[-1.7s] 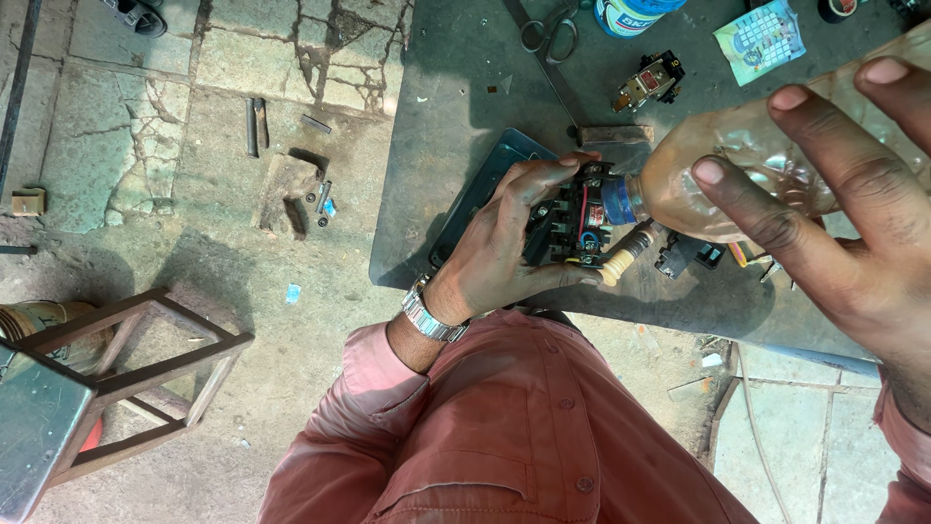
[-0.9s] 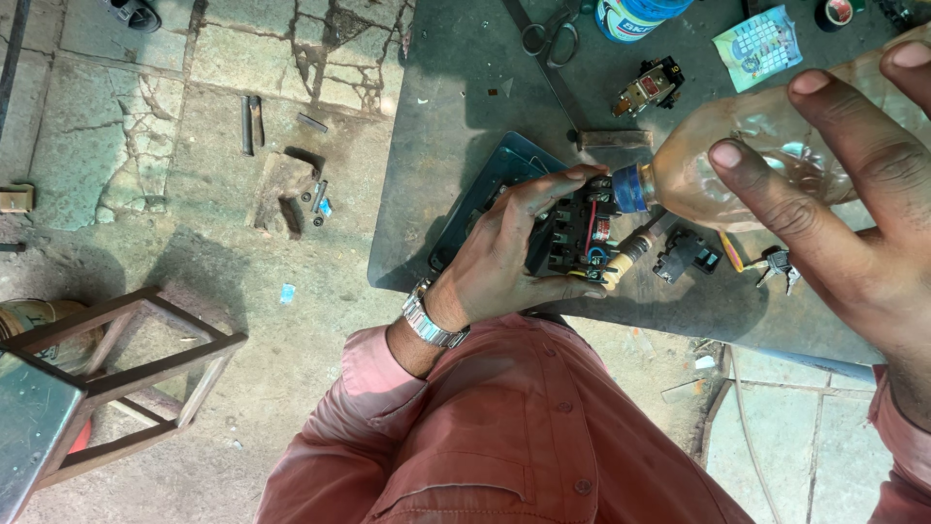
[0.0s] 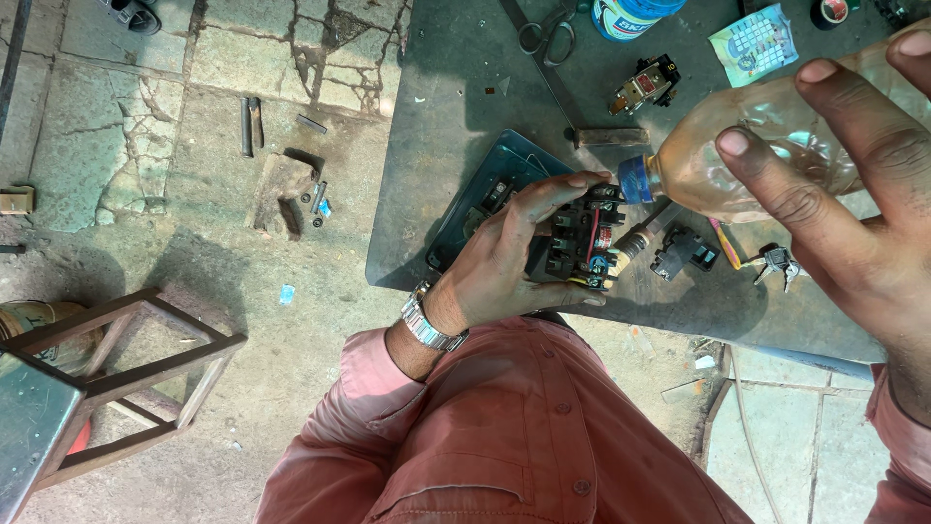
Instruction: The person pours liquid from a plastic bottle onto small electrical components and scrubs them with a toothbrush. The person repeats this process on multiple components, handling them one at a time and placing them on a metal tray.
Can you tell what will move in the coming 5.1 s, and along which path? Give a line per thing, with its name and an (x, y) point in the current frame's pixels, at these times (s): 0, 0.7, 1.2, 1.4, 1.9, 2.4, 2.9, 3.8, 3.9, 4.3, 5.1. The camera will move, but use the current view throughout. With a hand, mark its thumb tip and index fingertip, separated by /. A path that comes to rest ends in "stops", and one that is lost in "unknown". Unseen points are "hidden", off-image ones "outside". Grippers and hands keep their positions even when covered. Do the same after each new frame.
plastic bottle with blue cap: (794, 140) (761, 163) (744, 151) (729, 154) (761, 124) (773, 145) (791, 157) (887, 180) (895, 188) (891, 189) (783, 235)
black electrical relay block with wires: (582, 237) (568, 227) (573, 235) (570, 236) (575, 239) (567, 223) (565, 210) (485, 193) (483, 191) (492, 183) (444, 227)
yellow and pink toothbrush: (720, 234) (720, 234) (720, 234) (720, 234) (720, 234) (720, 234) (720, 234) (720, 234) (720, 234) (720, 234) (845, 206)
left hand: (592, 302)/(572, 185) (595, 278)/(572, 158) (604, 283)/(575, 138) (604, 287)/(572, 135) (603, 291)/(571, 135) (601, 275)/(555, 118) (596, 264)/(556, 110) (505, 229)/(406, 135) (504, 222)/(405, 130) (515, 218)/(425, 139) (452, 205)/(381, 157)
right hand: (798, 166)/(726, 143) (763, 213)/(702, 172) (744, 194)/(695, 149) (733, 191)/(676, 141) (735, 192)/(679, 132) (732, 203)/(681, 159) (725, 216)/(683, 184) (815, 230)/(868, 200) (808, 238)/(890, 205) (756, 243)/(880, 220) (654, 230)/(658, 214)

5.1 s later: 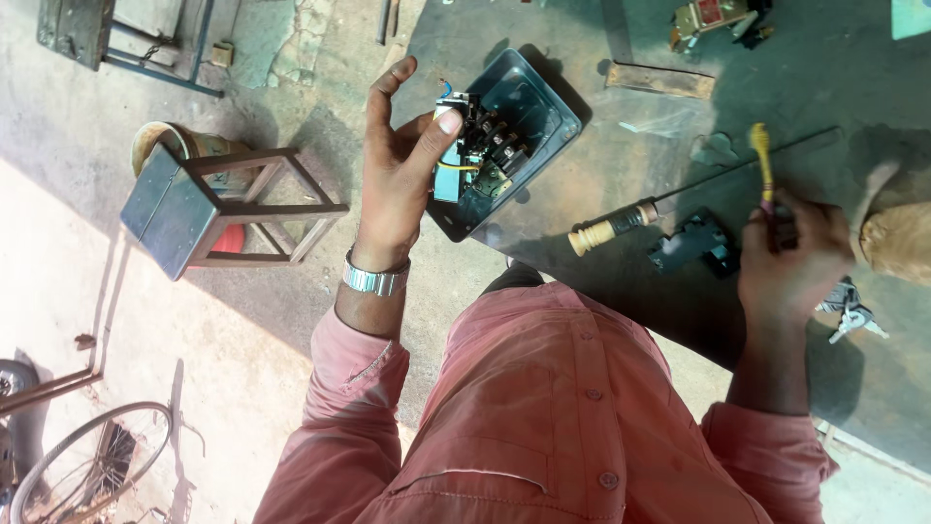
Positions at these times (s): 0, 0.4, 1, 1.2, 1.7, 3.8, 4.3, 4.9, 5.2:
black electrical relay block with wires: (454, 146) (460, 136) (464, 130) (465, 126) (470, 125) (514, 177) (474, 178) (529, 168) (544, 169)
yellow and pink toothbrush: (767, 189) (519, 212) (518, 200) (519, 199) (521, 198) hidden (526, 200) (587, 174) (607, 174)
left hand: (453, 122)/(412, 65) (467, 119)/(423, 52) (483, 112)/(419, 27) (484, 109)/(420, 25) (484, 110)/(418, 19) (459, 141)/(510, 129) (420, 133)/(488, 125) (487, 131)/(555, 120) (509, 137)/(569, 117)
right hand: (765, 214)/(775, 193) (542, 224)/(528, 205) (535, 210)/(519, 189) stops

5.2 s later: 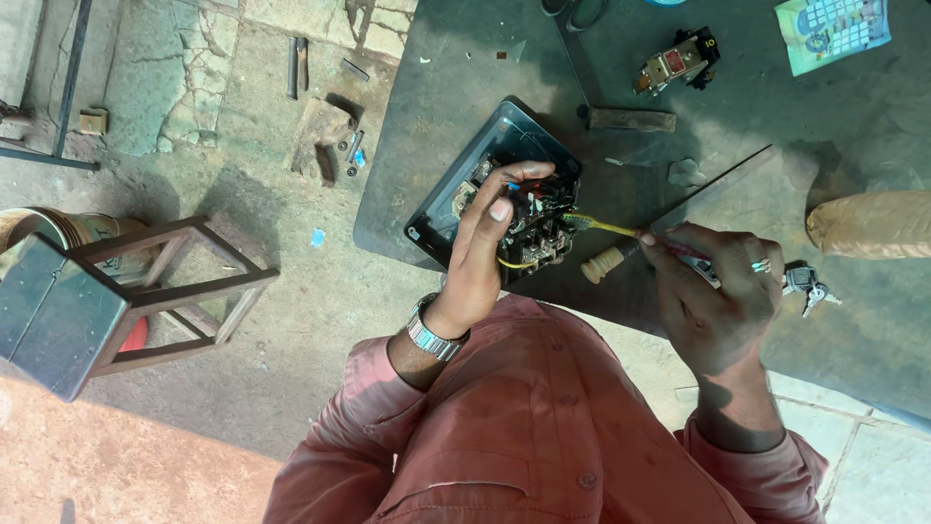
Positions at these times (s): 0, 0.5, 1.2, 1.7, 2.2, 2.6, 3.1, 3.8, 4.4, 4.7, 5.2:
black electrical relay block with wires: (535, 224) (544, 237) (557, 247) (576, 252) (587, 252) (598, 260) (590, 270) (591, 266) (592, 270) (602, 268) (584, 258)
yellow and pink toothbrush: (643, 236) (664, 228) (662, 234) (649, 238) (678, 237) (660, 229) (634, 252) (656, 252) (677, 247) (644, 244) (691, 250)
left hand: (502, 200)/(547, 172) (495, 179)/(562, 179) (509, 189)/(580, 191) (532, 194)/(596, 201) (546, 193)/(608, 200) (560, 197)/(620, 212) (560, 197)/(623, 223) (563, 200)/(622, 225) (563, 205)/(623, 221) (579, 286)/(626, 222) (606, 278)/(616, 230)
right hand: (654, 256)/(646, 241) (679, 246)/(683, 227) (667, 239)/(670, 237) (672, 243)/(679, 253) (675, 241)/(681, 239) (687, 251)/(679, 231) (658, 264)/(654, 256) (654, 261)/(654, 262) (691, 247)/(685, 239) (674, 252)/(667, 248) (717, 255)/(709, 251)

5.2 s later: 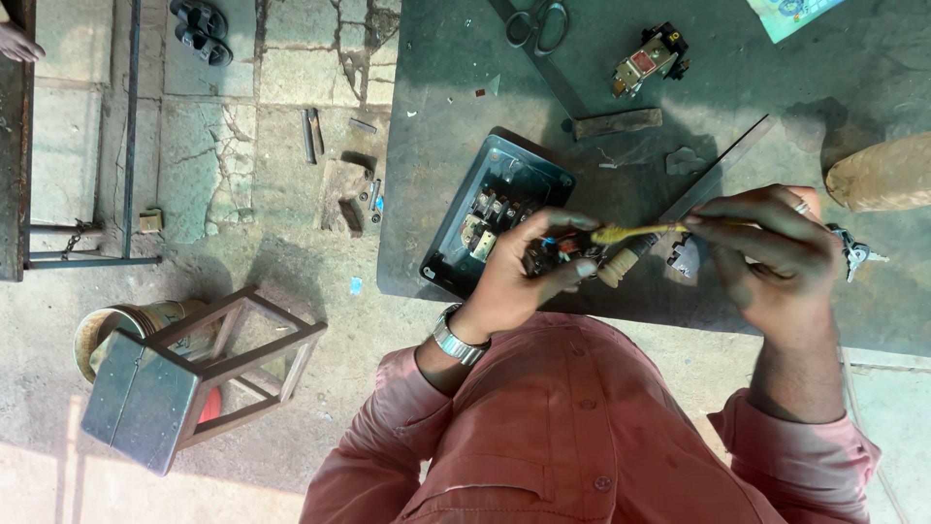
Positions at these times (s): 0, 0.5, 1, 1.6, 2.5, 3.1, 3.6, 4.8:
black electrical relay block with wires: (564, 253) (574, 262) (566, 272) (568, 267) (574, 274) (581, 279) (587, 270) (574, 232)
yellow and pink toothbrush: (669, 229) (601, 262) (673, 240) (665, 246) (680, 245) (667, 252) (626, 272) (635, 286)
left hand: (590, 269)/(591, 221) (602, 284)/(616, 234) (597, 288)/(612, 237) (594, 281)/(610, 228) (594, 289)/(617, 238) (606, 290)/(566, 179) (603, 289)/(560, 175) (586, 231)/(538, 184)
right hand: (699, 229)/(685, 227) (654, 256)/(642, 257) (694, 234)/(682, 246) (695, 243)/(690, 247) (703, 250)/(687, 251) (680, 254)/(676, 261) (691, 261)/(674, 267) (654, 288)/(655, 291)

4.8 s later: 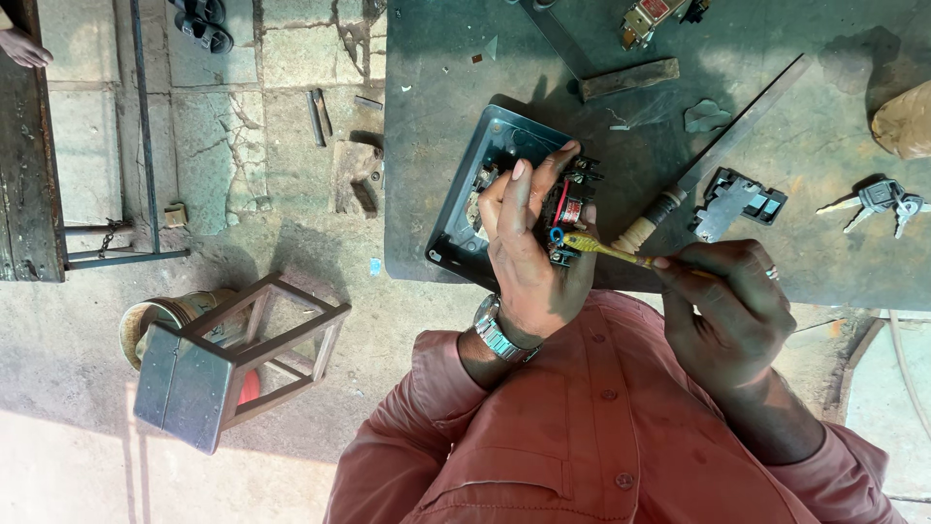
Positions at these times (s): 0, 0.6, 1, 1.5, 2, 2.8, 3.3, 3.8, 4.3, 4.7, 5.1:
black electrical relay block with wires: (567, 208) (574, 230) (593, 255) (597, 261) (590, 243) (586, 239) (584, 236) (587, 235) (577, 228) (566, 207) (556, 199)
yellow and pink toothbrush: (643, 261) (674, 241) (642, 228) (629, 230) (627, 241) (666, 229) (676, 225) (661, 228) (673, 244) (615, 269) (586, 267)
left hand: (585, 205)/(520, 161) (543, 195)/(561, 141) (538, 180)/(597, 159) (549, 184)/(609, 167) (533, 178)/(591, 161) (575, 205)/(598, 187) (568, 212)/(587, 185) (572, 210)/(592, 184) (557, 199)/(570, 179) (524, 178)/(546, 165) (499, 179)/(519, 153)
right hand: (665, 261)/(664, 265) (690, 253)/(698, 242) (690, 231)/(679, 227) (674, 235)/(664, 233) (689, 239)/(679, 238) (707, 220)/(704, 239) (728, 216)/(724, 227) (714, 221)/(709, 221) (710, 267)/(701, 246) (640, 285)/(626, 265) (612, 286)/(601, 261)

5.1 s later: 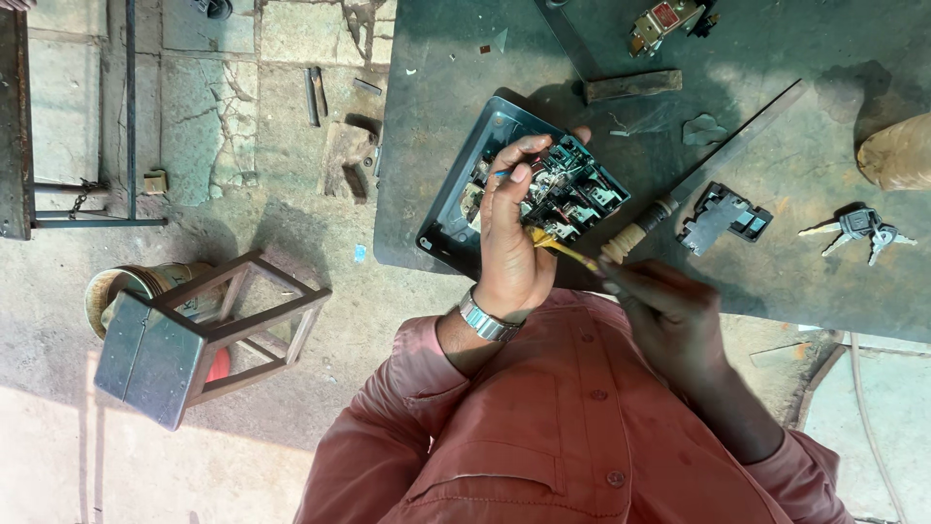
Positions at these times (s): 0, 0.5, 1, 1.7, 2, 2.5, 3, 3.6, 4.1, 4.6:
black electrical relay block with wires: (570, 192) (539, 182) (545, 190) (535, 193) (516, 188) (520, 201) (529, 193) (531, 193) (553, 180) (655, 261)
yellow and pink toothbrush: (591, 265) (566, 269) (577, 274) (558, 260) (630, 230) (634, 224) (618, 228) (597, 229) (607, 248) (735, 292)
left hand: (515, 168)/(537, 143) (492, 179)/(507, 148) (492, 178)/(513, 153) (535, 203)/(525, 164) (464, 170)/(475, 142) (476, 177)/(498, 149) (482, 169)/(501, 144) (498, 168)/(513, 146) (499, 150)/(521, 125) (659, 211)/(679, 216)
right hand: (615, 286)/(606, 260) (596, 311)/(581, 278) (602, 317)/(589, 274) (588, 296)/(558, 254) (653, 273)/(638, 238) (651, 242)/(644, 206) (632, 256)/(635, 226) (625, 252)/(616, 222) (624, 270)/(616, 238) (699, 324)/(732, 291)

